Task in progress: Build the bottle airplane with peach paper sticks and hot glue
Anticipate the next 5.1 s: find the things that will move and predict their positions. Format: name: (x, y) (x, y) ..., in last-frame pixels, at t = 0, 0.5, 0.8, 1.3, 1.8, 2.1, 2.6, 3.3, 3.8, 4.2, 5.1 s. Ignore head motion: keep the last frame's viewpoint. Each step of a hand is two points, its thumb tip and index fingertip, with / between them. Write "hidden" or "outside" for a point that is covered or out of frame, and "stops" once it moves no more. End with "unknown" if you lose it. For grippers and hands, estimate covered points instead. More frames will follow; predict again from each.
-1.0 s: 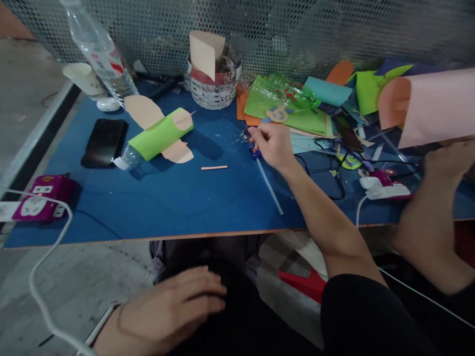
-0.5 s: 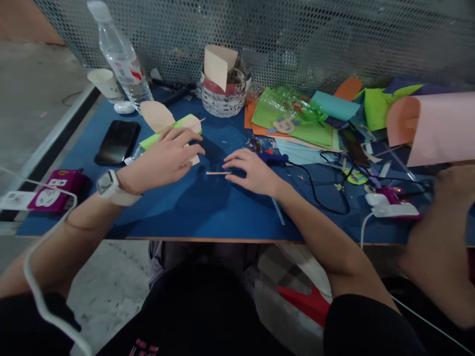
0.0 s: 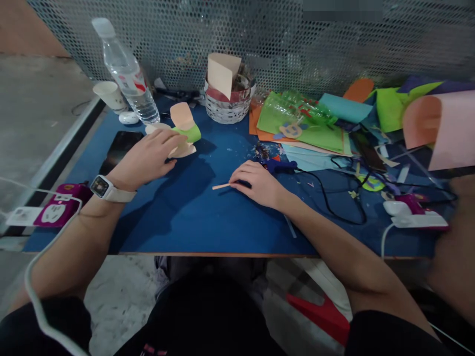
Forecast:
green bottle airplane with peach wings: (168, 141) (171, 129) (182, 123) (199, 140) (199, 141) (198, 141) (200, 141) (201, 142) (200, 142) (200, 142) (194, 152)
rolled peach paper stick: (223, 186) (227, 196) stops
left hand: (174, 158)/(187, 143) (174, 149)/(174, 122) (166, 136)/(176, 133) (185, 152)/(193, 137) (189, 148)/(193, 139) (187, 146)/(194, 141) (189, 147)/(194, 144) (190, 149)/(199, 142) (189, 148)/(193, 140) (189, 149)/(194, 141) (188, 177)/(206, 148)
right hand: (230, 184)/(227, 187) (240, 169)/(238, 171) (266, 154)/(260, 157) (273, 151)/(271, 154) (268, 148)/(266, 143) (268, 148)/(265, 144) (272, 147)/(276, 154) (268, 148)/(268, 149) (276, 155)/(274, 157) (274, 150)/(272, 145) (275, 156)/(249, 141)

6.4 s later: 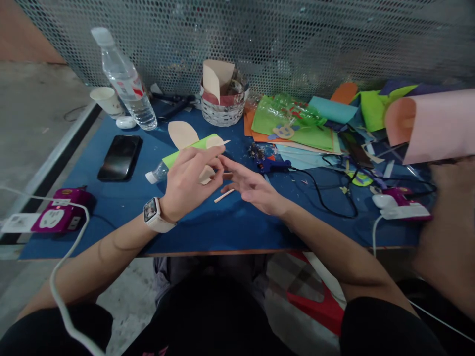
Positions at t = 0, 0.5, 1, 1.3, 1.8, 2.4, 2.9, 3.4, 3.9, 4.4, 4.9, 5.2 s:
green bottle airplane with peach wings: (186, 156) (186, 156) (187, 149) (183, 148) (184, 116) (204, 138) (205, 141) stops
blue hot glue gun: (269, 163) (269, 163) (269, 163) (266, 162) (267, 160) (289, 142) (261, 161) (257, 163) (260, 158) (256, 161) (262, 152) (265, 151)
left hand: (219, 167)/(229, 150) (240, 233)/(256, 239) (182, 159)/(188, 151) (175, 163)/(182, 135) (185, 146)/(186, 140) (190, 154)/(203, 154) (190, 151)/(206, 154) (193, 151)/(208, 155) (192, 152)/(207, 156) (190, 150)/(209, 157) stops
right hand: (241, 200)/(218, 159) (271, 132)/(265, 140) (266, 163)/(266, 150) (273, 171)/(270, 155) (268, 166)/(267, 158) (268, 148)/(261, 156) (245, 169)/(251, 174) (245, 169)/(254, 178) (244, 168)/(259, 175) (242, 173)/(255, 178) (248, 158)/(262, 175) (255, 156)/(253, 170)

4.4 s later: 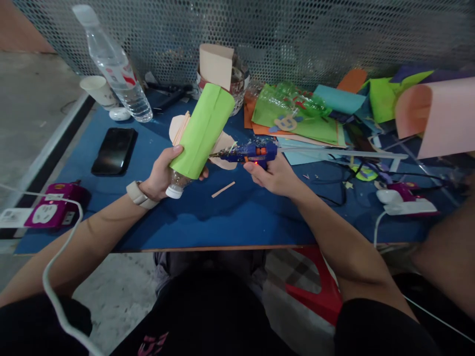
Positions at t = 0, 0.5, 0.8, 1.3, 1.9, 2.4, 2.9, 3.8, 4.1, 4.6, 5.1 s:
green bottle airplane with peach wings: (200, 135) (199, 135) (199, 135) (200, 135) (199, 134) (193, 126) (185, 124) (217, 151) stops
rolled peach paper stick: (223, 189) (223, 189) (223, 189) (223, 189) (223, 189) (223, 189) (225, 192) (245, 166) (238, 165) stops
blue hot glue gun: (251, 153) (259, 144) (263, 143) (265, 144) (278, 129) (264, 155) (277, 153) stops
left hand: (184, 143)/(205, 150) (182, 141)/(205, 147) (182, 142)/(206, 150) (179, 142)/(204, 150) (171, 142)/(202, 145) (176, 149)/(201, 138) (173, 149)/(198, 146) (198, 169)/(215, 168) (201, 168)/(216, 171) (196, 168)/(215, 170) (198, 171)/(216, 171)
right hand: (239, 168)/(254, 172) (246, 152)/(261, 169) (253, 149)/(252, 164) (252, 151)/(259, 165) (261, 136)/(265, 149) (271, 161)/(263, 150) (228, 187)/(227, 190) (235, 164)/(247, 159) (235, 163)/(240, 152) (235, 163)/(253, 158) (232, 169)/(252, 159)

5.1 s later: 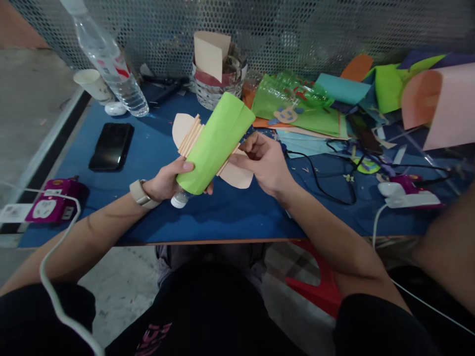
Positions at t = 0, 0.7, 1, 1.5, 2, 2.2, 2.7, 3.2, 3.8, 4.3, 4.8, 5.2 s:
green bottle airplane with peach wings: (213, 146) (212, 145) (214, 146) (211, 149) (212, 151) (212, 152) (210, 149) (210, 148) (213, 153) (213, 151) (195, 134) (202, 146)
left hand: (192, 165)/(212, 165) (190, 163)/(213, 163) (196, 164)/(214, 160) (195, 167)/(213, 164) (194, 172)/(216, 163) (196, 172)/(217, 164) (189, 166)/(212, 172) (192, 166)/(216, 171) (193, 171)/(220, 169) (198, 176)/(210, 158) (192, 150)/(186, 123) (186, 153)/(195, 131)
right hand: (226, 162)/(248, 152) (224, 156)/(236, 153) (224, 158)/(234, 158) (218, 165)/(229, 161) (219, 165)/(234, 167) (220, 163)/(233, 168) (214, 169)/(220, 169) (217, 164)/(224, 167) (228, 154)/(233, 161) (231, 156)/(233, 154) (232, 155)/(236, 132) (225, 167)/(232, 130)

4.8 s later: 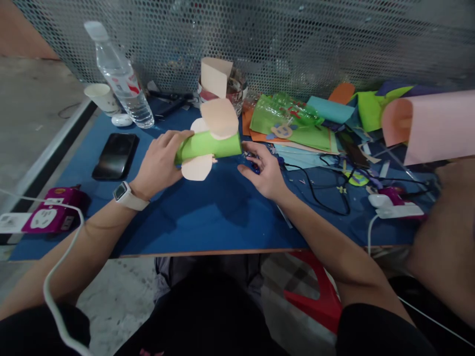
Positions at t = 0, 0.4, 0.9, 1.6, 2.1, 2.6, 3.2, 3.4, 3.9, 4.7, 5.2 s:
green bottle airplane with peach wings: (200, 146) (207, 157) (205, 161) (201, 159) (179, 139) (184, 140) (183, 135) (181, 135) (180, 136) (184, 141) (185, 142)
peach paper sheet: (215, 77) (215, 77) (215, 77) (215, 77) (215, 77) (215, 77) (215, 77) (213, 78) (212, 91) (223, 101) (228, 105)
woven paper basket: (226, 97) (226, 97) (226, 97) (226, 97) (226, 97) (226, 97) (226, 97) (226, 97) (226, 97) (222, 113) (221, 119)
left hand: (197, 161)/(193, 136) (190, 164)/(200, 143) (185, 164)/(202, 146) (184, 160)/(194, 127) (166, 149)/(166, 119) (174, 156)/(172, 122) (166, 153)/(172, 122) (160, 151)/(169, 119) (182, 145)/(182, 124) (185, 148)/(188, 128) (186, 149)/(188, 130)
right hand: (236, 167)/(239, 145) (229, 178)/(235, 144) (224, 186)/(232, 156) (225, 185)/(228, 156) (225, 187)/(221, 162) (226, 182)/(222, 168) (238, 124)/(242, 112) (217, 96)/(222, 89) (202, 63)/(207, 71) unknown

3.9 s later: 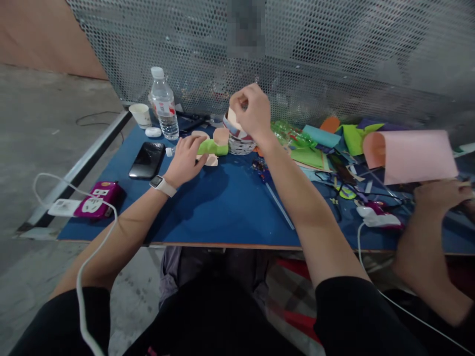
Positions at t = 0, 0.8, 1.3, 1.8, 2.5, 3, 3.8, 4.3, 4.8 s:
peach paper sheet: (235, 117) (241, 124) (244, 127) (243, 124) (241, 120) (241, 119) (248, 109) (250, 116) (249, 120)
woven paper basket: (242, 138) (239, 137) (238, 137) (236, 134) (233, 131) (232, 131) (242, 133) stops
left hand: (206, 154)/(207, 138) (209, 157)/(212, 142) (210, 158)/(212, 143) (211, 159)/(214, 144) (237, 132)/(224, 93) (231, 134)/(227, 100) (233, 133)/(227, 113) (232, 95)/(225, 89) (234, 115)/(245, 101)

